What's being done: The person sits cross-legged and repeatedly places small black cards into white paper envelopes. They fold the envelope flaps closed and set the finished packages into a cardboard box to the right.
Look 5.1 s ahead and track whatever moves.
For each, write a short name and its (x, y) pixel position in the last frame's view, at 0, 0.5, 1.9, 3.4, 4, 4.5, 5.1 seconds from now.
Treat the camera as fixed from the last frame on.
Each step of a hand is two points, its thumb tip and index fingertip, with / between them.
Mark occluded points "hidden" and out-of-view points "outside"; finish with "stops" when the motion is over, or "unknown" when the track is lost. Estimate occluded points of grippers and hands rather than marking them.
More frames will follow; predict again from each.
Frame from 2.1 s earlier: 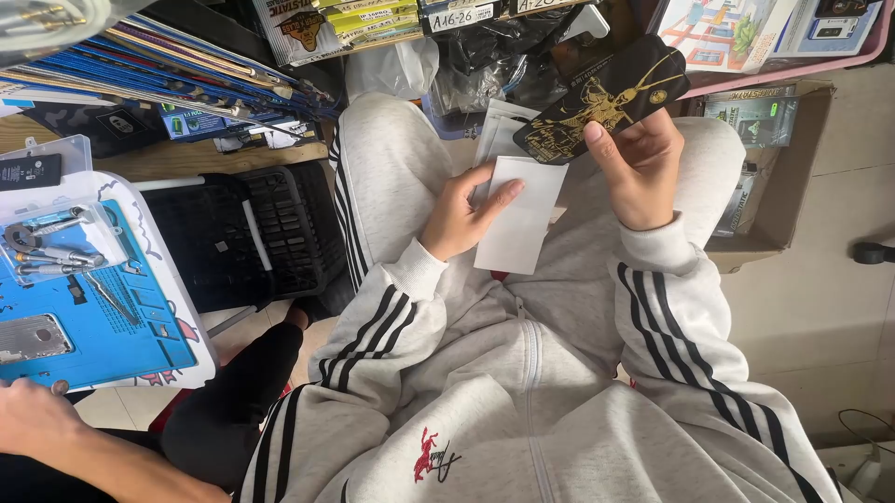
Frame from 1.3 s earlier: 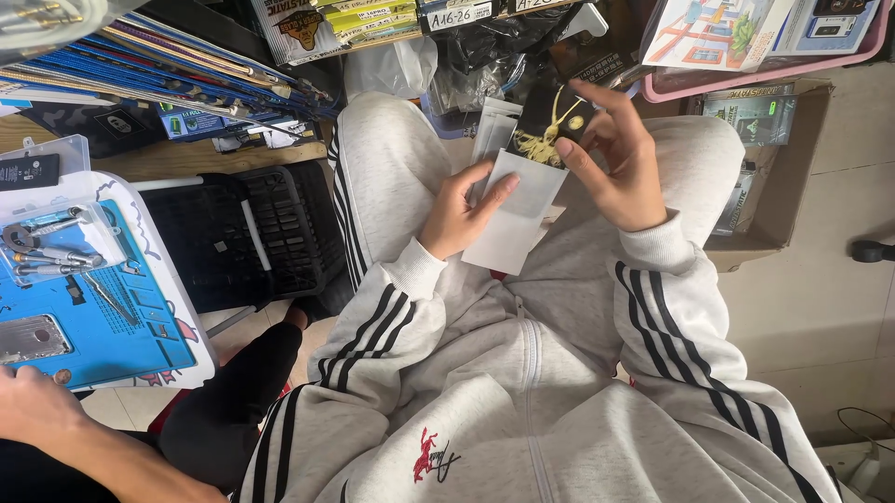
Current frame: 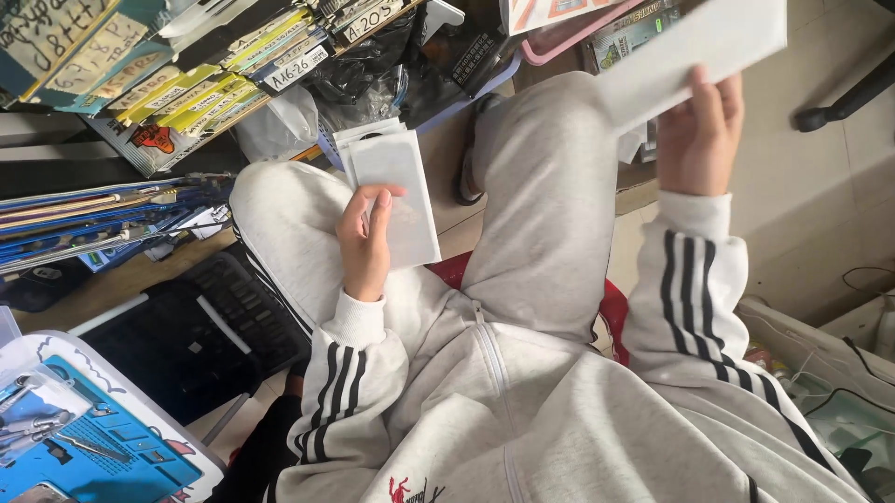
white paper envelope: (692, 59) (648, 146) hidden hidden hidden hidden hidden
black Super Glass screen protector card: hidden hidden hidden (437, 130) (486, 86) (440, 136) (421, 160)
white paper envelope: (396, 200) (401, 202) (399, 211) (414, 216) (398, 205) (409, 225) (404, 217)
stack of white envelopes and packets: (380, 175) (386, 175) (358, 185) (372, 179) (369, 189) (379, 188) (376, 183)
left hand: (383, 194)/(401, 202) (392, 197)/(409, 201) (403, 213)/(401, 204) (414, 219)/(409, 219) (385, 202)/(405, 193) (400, 220)/(405, 239) (396, 214)/(409, 231)
right hand: (692, 74)/(696, 55) (642, 178)/(637, 182) (417, 161)/(418, 156) (458, 116)/(456, 120) (530, 70)/(527, 43) (466, 104)/(452, 82) (437, 134)/(415, 84)

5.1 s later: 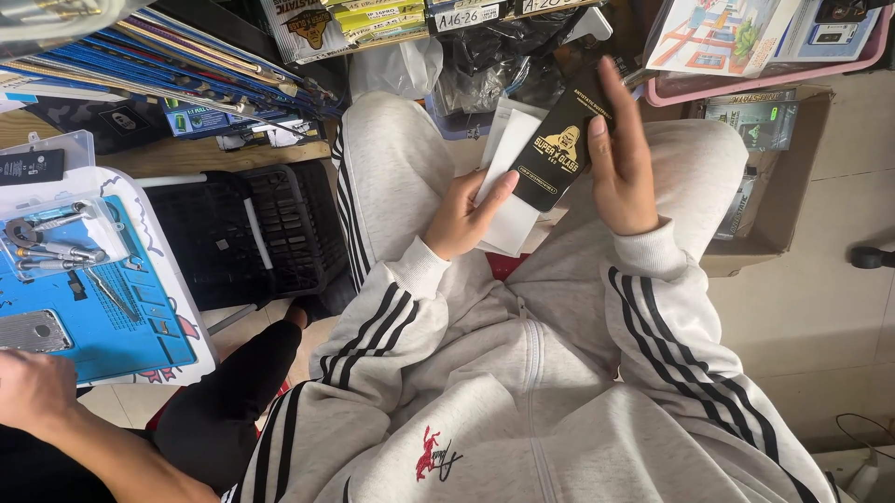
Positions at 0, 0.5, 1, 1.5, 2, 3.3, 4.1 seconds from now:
black Super Glass screen protector card: (564, 140) (549, 116) (566, 140) (551, 117) (560, 134) (548, 117) (552, 120)
white paper envelope: (512, 189) (496, 170) (513, 188) (499, 170) (503, 179) (494, 167) (498, 169)
stack of white envelopes and packets: (501, 147) (480, 142) (500, 145) (481, 142) (490, 145) (474, 141) (478, 142)
left hand: (509, 183)/(508, 203) (497, 156)/(504, 184) (512, 181)/(493, 203) (498, 159)/(499, 191) (506, 171)/(503, 198) (489, 160)/(497, 182) (492, 164)/(506, 157)
right hand: (600, 118)/(604, 65) (528, 186)/(494, 153) (592, 128)/(618, 64) (528, 193)/(497, 154) (615, 123)/(581, 101) (545, 173)/(513, 164) (519, 221)/(498, 155)

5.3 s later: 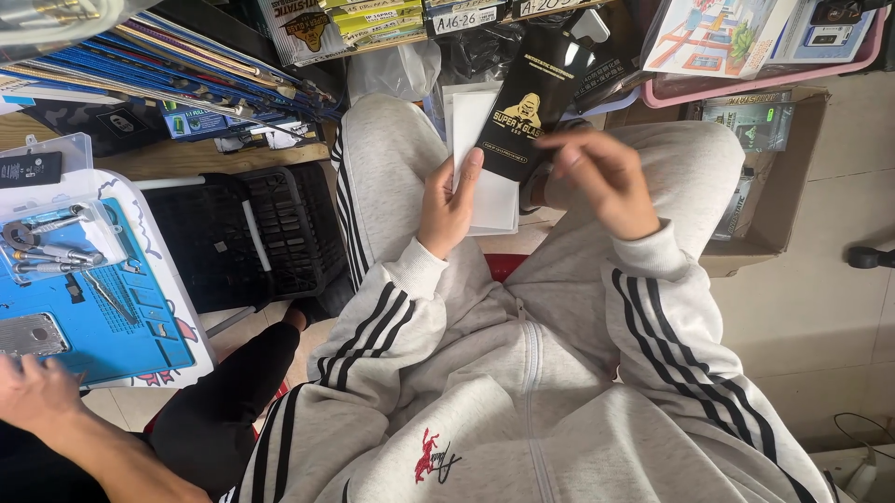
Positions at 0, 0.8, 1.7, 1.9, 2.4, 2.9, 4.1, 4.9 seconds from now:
black Super Glass screen protector card: (530, 106) (556, 129) (550, 129) (557, 133) (534, 109) (544, 118) (623, 102) (599, 114)
white paper envelope: (485, 162) (497, 176) (496, 174) (501, 178) (486, 163) (493, 170) (509, 211) (514, 215)
stack of white envelopes and packets: (461, 140) (481, 143) (478, 143) (485, 143) (462, 139) (474, 142) (502, 136) (504, 139)
left hand: (476, 155)/(487, 177) (497, 171)/(506, 178) (496, 166)/(501, 192) (502, 168)/(503, 193) (479, 151)/(489, 175) (490, 164)/(499, 179) (514, 178)/(514, 176) (519, 184)/(520, 181)
right hand: (566, 150)/(540, 140) (531, 183)/(510, 140) (561, 150)/(550, 108) (596, 122)/(627, 51) (515, 219)/(488, 173) (580, 138)/(577, 97) (620, 113)/(627, 94) (591, 131)/(598, 110)

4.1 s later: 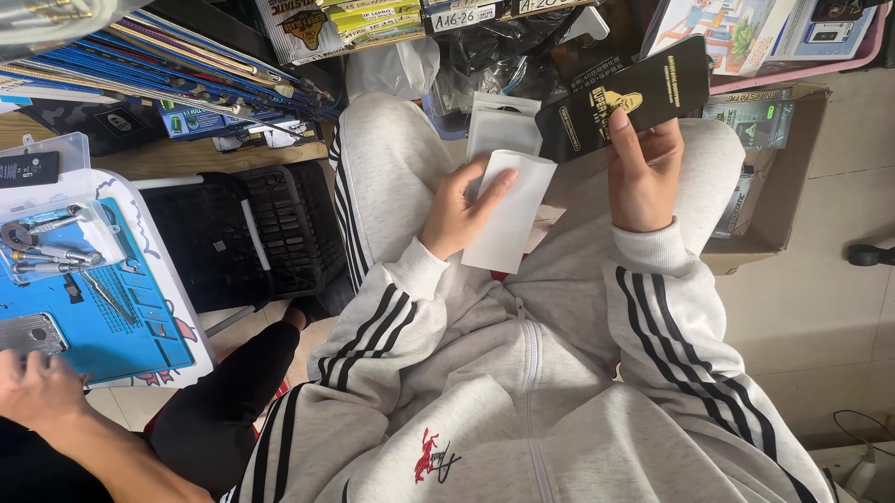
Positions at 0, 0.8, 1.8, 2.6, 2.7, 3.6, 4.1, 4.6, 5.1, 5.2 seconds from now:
black Super Glass screen protector card: (622, 101) (598, 113) (558, 139) hidden hidden hidden hidden hidden hidden hidden
white paper envelope: (508, 211) (513, 215) (508, 218) (526, 174) (539, 168) (691, 219) stops
white paper envelope: hidden hidden hidden hidden hidden (522, 180) (517, 185) (528, 207) (537, 205) (540, 206)
stack of white envelopes and packets: (501, 136) (503, 138) (502, 139) (485, 137) (485, 134) (525, 147) (513, 152) (497, 158) (517, 155) (521, 157)
left hand: (513, 178)/(513, 175) (518, 183)/(519, 181) (518, 183)/(523, 186) (506, 170)/(515, 169) (496, 169)/(507, 172) (517, 166)/(531, 178) (518, 181)/(526, 162) (534, 206)/(521, 166) (548, 208)/(531, 180) (554, 209)/(542, 191)
right hand: (619, 112)/(626, 93) (590, 130)/(597, 109) (584, 123)/(593, 86) (538, 166)/(541, 135) (549, 154)/(554, 125) (687, 251)/(678, 252) (823, 161)/(809, 157) (573, 169)/(573, 151) (583, 151)/(578, 150) (592, 146)/(582, 159)

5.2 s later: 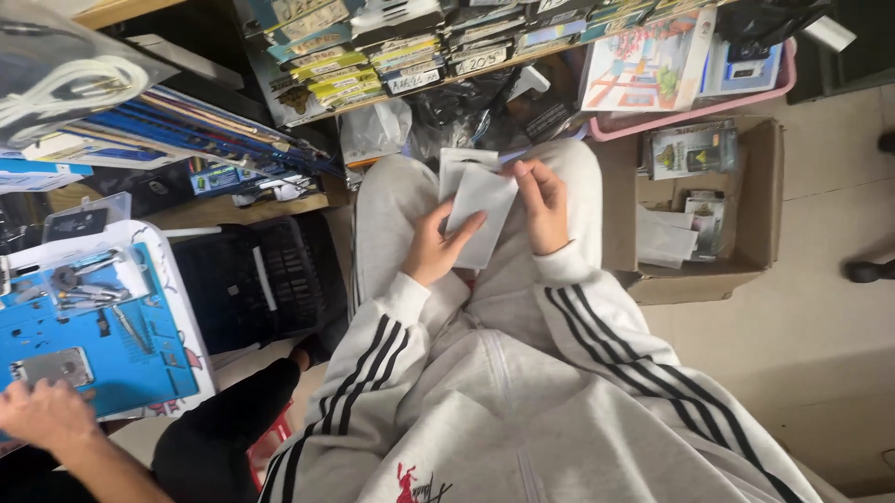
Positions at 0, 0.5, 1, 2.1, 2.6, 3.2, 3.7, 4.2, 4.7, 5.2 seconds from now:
black Super Glass screen protector card: hidden (463, 185) (455, 192) (471, 201) (448, 197) (470, 199) (439, 186) (463, 206) (454, 202) (467, 206)
white paper envelope: (480, 218) (443, 225) (429, 234) (437, 245) (436, 245) (448, 246) (427, 241) (444, 249) (437, 246) (445, 250)
stack of white envelopes and packets: (459, 179) (425, 188) (416, 191) (417, 215) (410, 214) (428, 210) (400, 210) (424, 210) (413, 207) (424, 210)
left hand: (489, 218)/(482, 206) (455, 221)/(446, 226) (443, 229)/(438, 224) (421, 228)/(440, 227) (425, 228)/(434, 219) (438, 237)/(447, 225) (417, 229)/(424, 211) (441, 238)/(446, 225) (431, 232)/(438, 216) (440, 241)/(447, 228)
right hand: (515, 165)/(509, 177) (452, 189)/(462, 178) (447, 196)/(446, 191) (495, 180)/(497, 181) (457, 215)/(447, 171) (494, 192)/(492, 154) (437, 246)/(417, 224) (469, 200)/(479, 149) (439, 244)/(421, 225) (462, 212)/(463, 162)

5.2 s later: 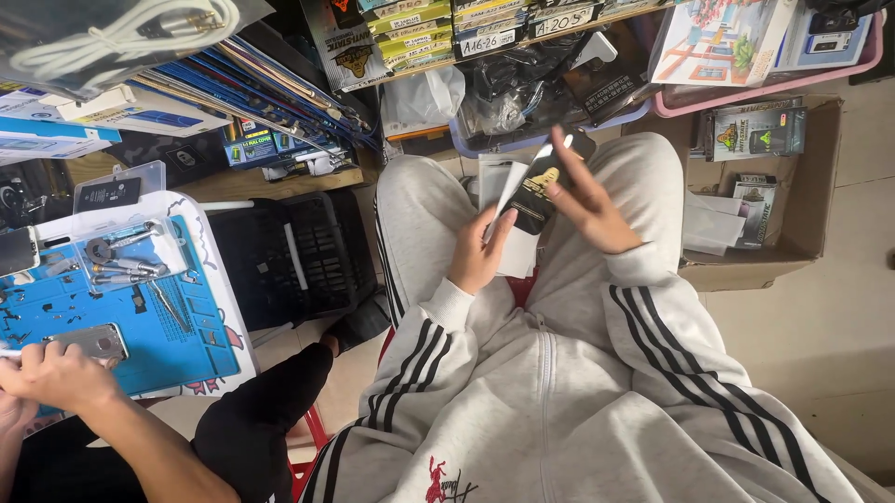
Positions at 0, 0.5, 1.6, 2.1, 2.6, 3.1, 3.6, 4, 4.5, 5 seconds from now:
black Super Glass screen protector card: (548, 180) (535, 170) (541, 175) (537, 167) (533, 166) (547, 173) (543, 175) (603, 134) (599, 139) (585, 144)
right hand: (549, 187)/(554, 131) (532, 219)/(511, 188) (561, 181)/(573, 123) (549, 194)/(541, 154) (528, 229)/(502, 194) (542, 180)/(538, 167) (542, 180)/(537, 190) (600, 146)/(599, 144) (594, 153)/(591, 143) (581, 164)/(579, 158)

